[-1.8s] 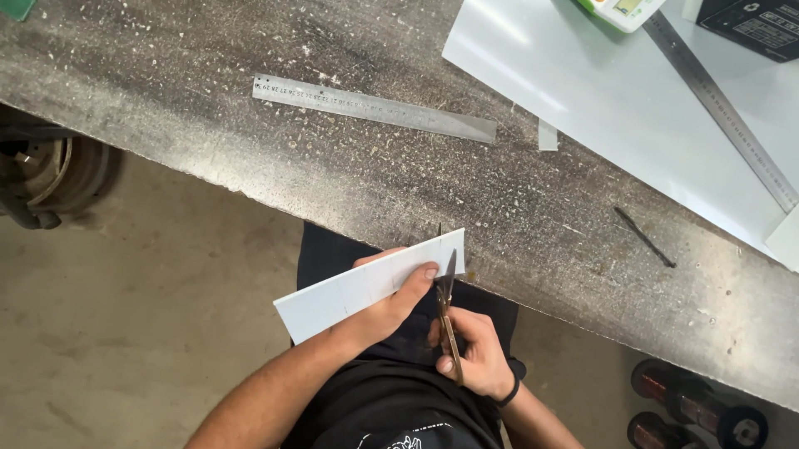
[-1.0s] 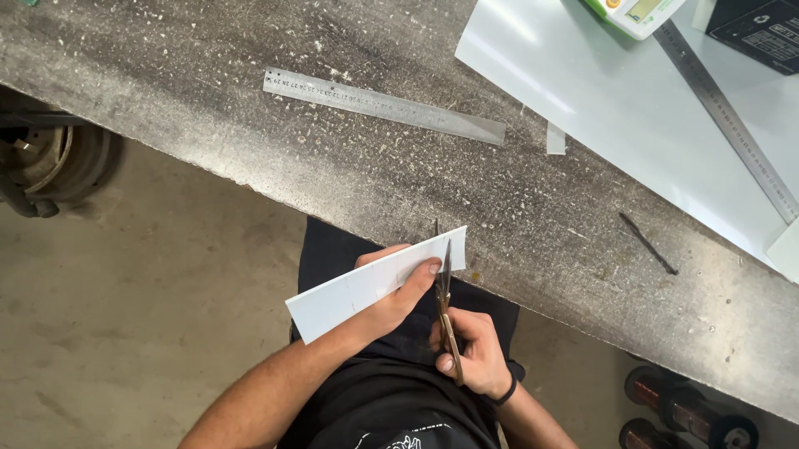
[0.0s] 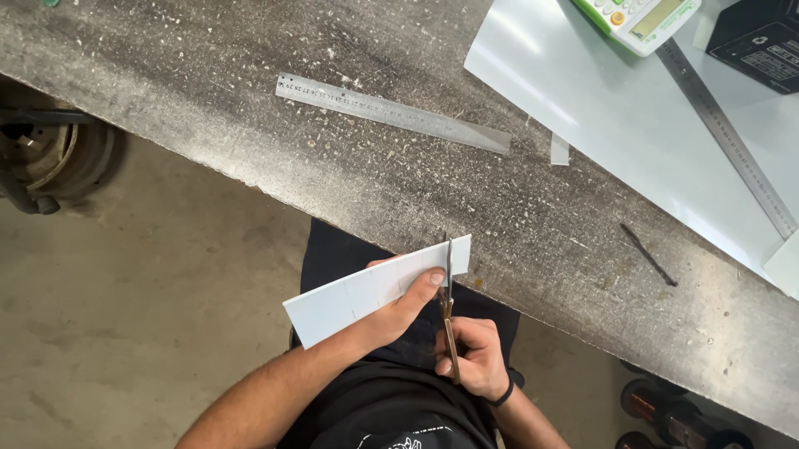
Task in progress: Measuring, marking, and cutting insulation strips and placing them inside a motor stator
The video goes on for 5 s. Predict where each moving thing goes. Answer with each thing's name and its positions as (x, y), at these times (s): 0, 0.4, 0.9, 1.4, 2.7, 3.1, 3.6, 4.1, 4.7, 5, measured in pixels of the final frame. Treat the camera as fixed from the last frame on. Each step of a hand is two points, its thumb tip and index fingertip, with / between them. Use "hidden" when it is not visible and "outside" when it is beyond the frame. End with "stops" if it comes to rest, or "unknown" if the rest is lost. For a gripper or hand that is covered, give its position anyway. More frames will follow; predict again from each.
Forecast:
brass-handled scissors: (447, 306) (450, 298) (506, 269) (451, 316) (451, 311) (449, 309) (451, 305) (493, 274) (443, 310) (443, 309)
folded white insulation strip: (377, 288) (378, 274) (399, 299) (395, 284) (399, 284) (398, 284) (389, 279) (405, 297) (403, 275) (405, 276)
left hand: (439, 273)/(450, 271) (441, 268)/(445, 287) (438, 306)/(455, 295) (439, 280)/(438, 287) (442, 276)/(432, 293) (442, 277)/(433, 294) (440, 277)/(438, 301) (429, 304)/(442, 294) (431, 274)/(438, 270) (434, 273)/(432, 279)
right hand: (438, 367)/(445, 358) (441, 350)/(444, 349) (479, 322)/(472, 314) (452, 376)/(437, 352) (445, 373)/(443, 360) (439, 371)/(444, 360) (440, 358)/(444, 355) (470, 332)/(461, 321) (445, 372)/(432, 350) (443, 371)/(434, 351)

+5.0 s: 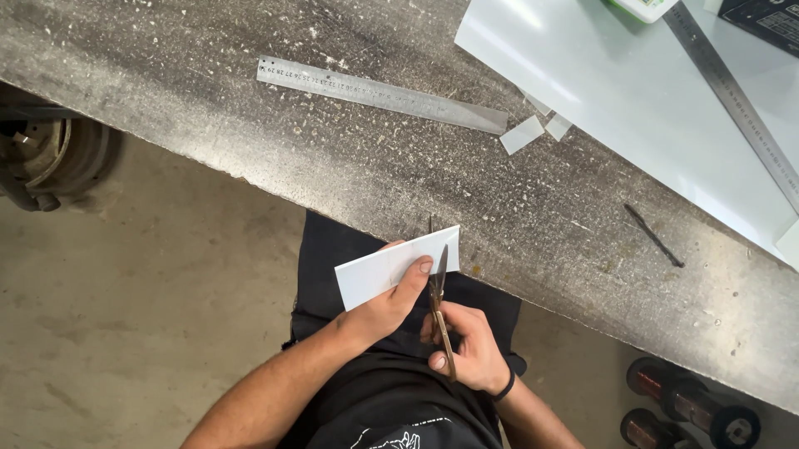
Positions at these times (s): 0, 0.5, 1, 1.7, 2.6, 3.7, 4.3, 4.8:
brass-handled scissors: (437, 298) (437, 299) (435, 298) (437, 299) (472, 262) (440, 296) stops
folded white insulation strip: (397, 266) (398, 267) (398, 266) (399, 268) (403, 295) (415, 257) (412, 260) (405, 257)
left hand: (426, 262)/(425, 268) (426, 263)/(427, 269) (423, 263)/(433, 263) (428, 267)/(442, 265) (442, 302)/(453, 310) (424, 264)/(411, 280) (421, 265)/(413, 279) (422, 264)/(422, 276)
right hand: (436, 362)/(429, 341) (432, 360)/(431, 345) (427, 358)/(432, 349) (426, 358)/(431, 346) (445, 315)/(443, 310) (433, 355)/(432, 339) (425, 353)/(432, 343) (422, 345)/(435, 341)

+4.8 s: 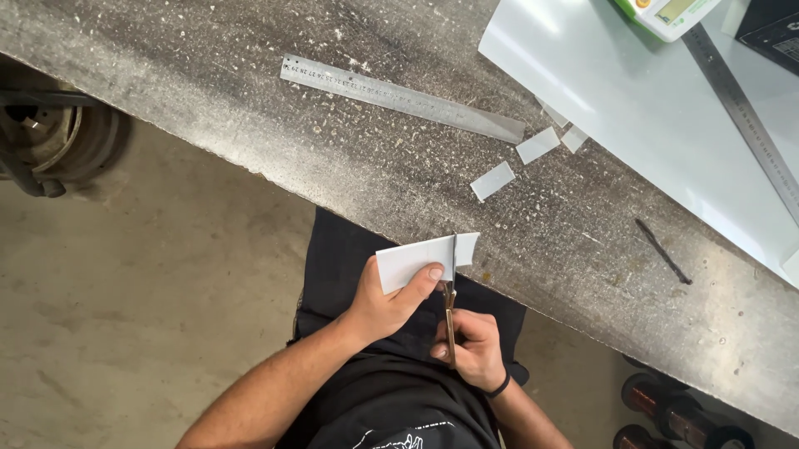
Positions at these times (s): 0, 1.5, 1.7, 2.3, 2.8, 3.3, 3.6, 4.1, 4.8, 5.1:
folded white insulation strip: (419, 261) (431, 247) (442, 254) (443, 256) (438, 255) (438, 254) (435, 254) (426, 245) (438, 247) (436, 251)
left hand: (436, 269)/(436, 280) (425, 260)/(426, 272) (434, 267)/(436, 272) (435, 268)/(439, 260) (433, 269)/(433, 275) (435, 266)/(431, 281) (435, 266)/(431, 284) (430, 259)/(432, 276) (431, 262)/(416, 274) (430, 266)/(413, 276)
right hand: (433, 349)/(444, 346) (456, 356)/(438, 330) (448, 359)/(436, 332) (446, 358)/(437, 337) (441, 358)/(440, 344) (439, 356)/(442, 343) (438, 354)/(443, 342) (432, 341)/(440, 340) (438, 355)/(432, 339) (441, 351)/(437, 335)

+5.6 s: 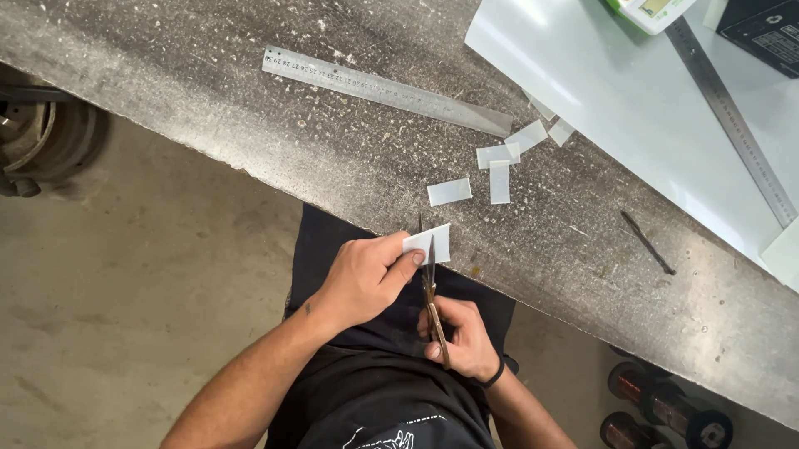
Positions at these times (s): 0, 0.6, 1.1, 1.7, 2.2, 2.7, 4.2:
brass-handled scissors: (429, 289) (432, 293) (433, 293) (429, 292) (440, 291) (624, 302) (750, 353)
folded white insulation strip: (426, 246) (425, 246) (421, 248) (413, 264) (430, 268) hidden hidden
small white insulation piece: (499, 182) (499, 182) (499, 182) (499, 182) (499, 182) (532, 178) hidden
left hand: (419, 254)/(391, 268) (418, 259)/(405, 268) (418, 262)/(411, 273) (412, 244)/(408, 255) (431, 240)/(422, 254) (497, 194)/(501, 175) (525, 238)/(580, 204)
right hand: (430, 350)/(426, 334) (426, 351)/(433, 340) (425, 352)/(432, 342) (418, 348)/(432, 345) (429, 344)/(441, 339) (566, 330)/(560, 327) (719, 339)/(720, 354)

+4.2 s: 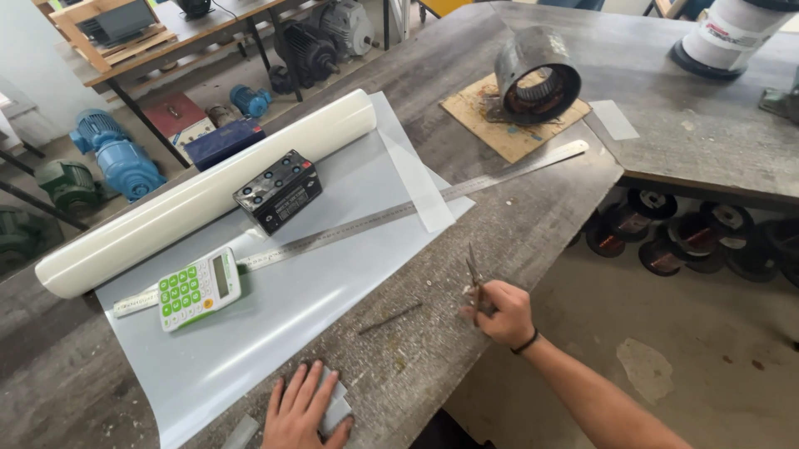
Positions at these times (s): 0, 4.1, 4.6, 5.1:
brass-handled scissors: (476, 287) (502, 171) (503, 173) (602, 150)
right hand: (460, 306)/(476, 304) (524, 204)/(518, 179) (526, 197)/(515, 179) (599, 173)/(606, 165)

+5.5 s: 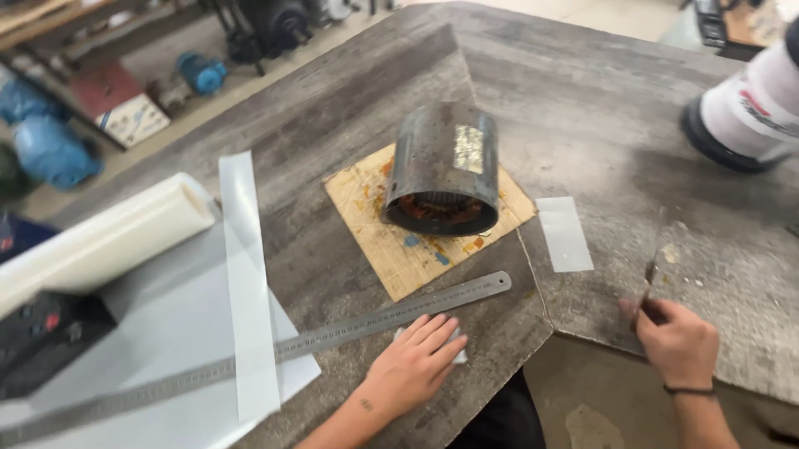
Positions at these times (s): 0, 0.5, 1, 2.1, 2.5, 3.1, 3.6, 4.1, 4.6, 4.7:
brass-handled scissors: (650, 274) (678, 297) (669, 290) (650, 277) stops
grey motor stator: (443, 168) (443, 168) (443, 168) (443, 168) (443, 168) (443, 168) (443, 168) (442, 171) (420, 180) (421, 181)
paint-stained wooden board: (427, 218) (427, 218) (427, 218) (427, 218) (427, 218) (427, 218) (427, 218) (418, 221) (411, 217) (412, 217)
pile of white insulation pieces: (449, 347) (459, 351) (449, 348) (427, 357) stops
small creased insulation piece: hidden hidden hidden (423, 322) (431, 327) (439, 339) (448, 324) (454, 296) hidden hidden
left hand: (454, 368)/(462, 344) (475, 374)/(485, 366) (459, 348)/(470, 341) (419, 323)/(416, 315) (422, 329)/(424, 327) (430, 338)/(423, 340) (347, 188)/(342, 189) (387, 151)/(387, 136) (370, 179)/(355, 172) (365, 175)/(359, 175)
right hand: (622, 303)/(640, 308) (648, 292)/(655, 326) (639, 295)/(649, 309) (427, 327)/(423, 309) (427, 338)/(428, 327) (437, 347)/(441, 334) (445, 326)/(452, 320) (456, 301)/(459, 298) (460, 202)/(462, 202) (462, 198)/(462, 200)

